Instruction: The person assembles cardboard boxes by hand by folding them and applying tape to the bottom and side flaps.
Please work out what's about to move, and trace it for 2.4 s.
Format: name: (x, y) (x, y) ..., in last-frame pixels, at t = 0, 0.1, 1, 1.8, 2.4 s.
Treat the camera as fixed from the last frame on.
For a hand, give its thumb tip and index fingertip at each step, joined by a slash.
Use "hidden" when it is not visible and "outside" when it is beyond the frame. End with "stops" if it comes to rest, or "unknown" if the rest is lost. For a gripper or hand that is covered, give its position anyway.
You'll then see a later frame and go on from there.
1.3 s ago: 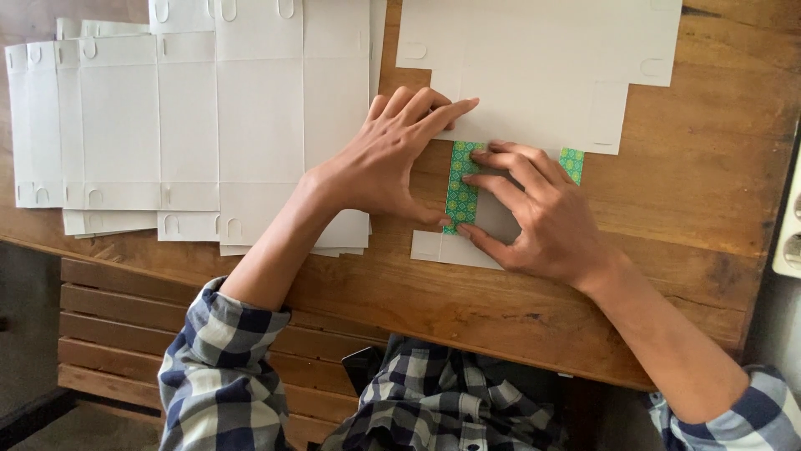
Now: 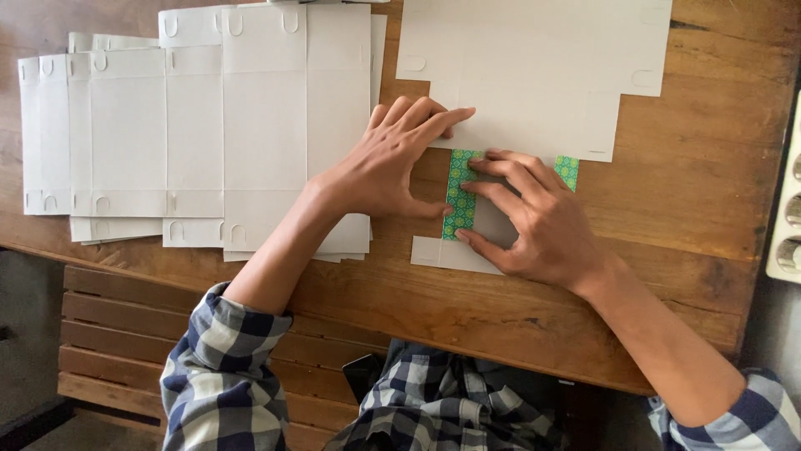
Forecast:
green patterned cardboard box blank with white inside: (526, 96) (526, 96) (524, 96) (547, 112) (504, 216)
left hand: (449, 213)/(472, 113) (448, 218)/(472, 113) (443, 228)/(474, 134) (426, 155)/(424, 111) (390, 135)/(425, 131)
right hand: (455, 228)/(464, 183) (455, 228)/(463, 183) (575, 179)/(534, 164) (635, 179)/(705, 208) (654, 162)/(616, 156)

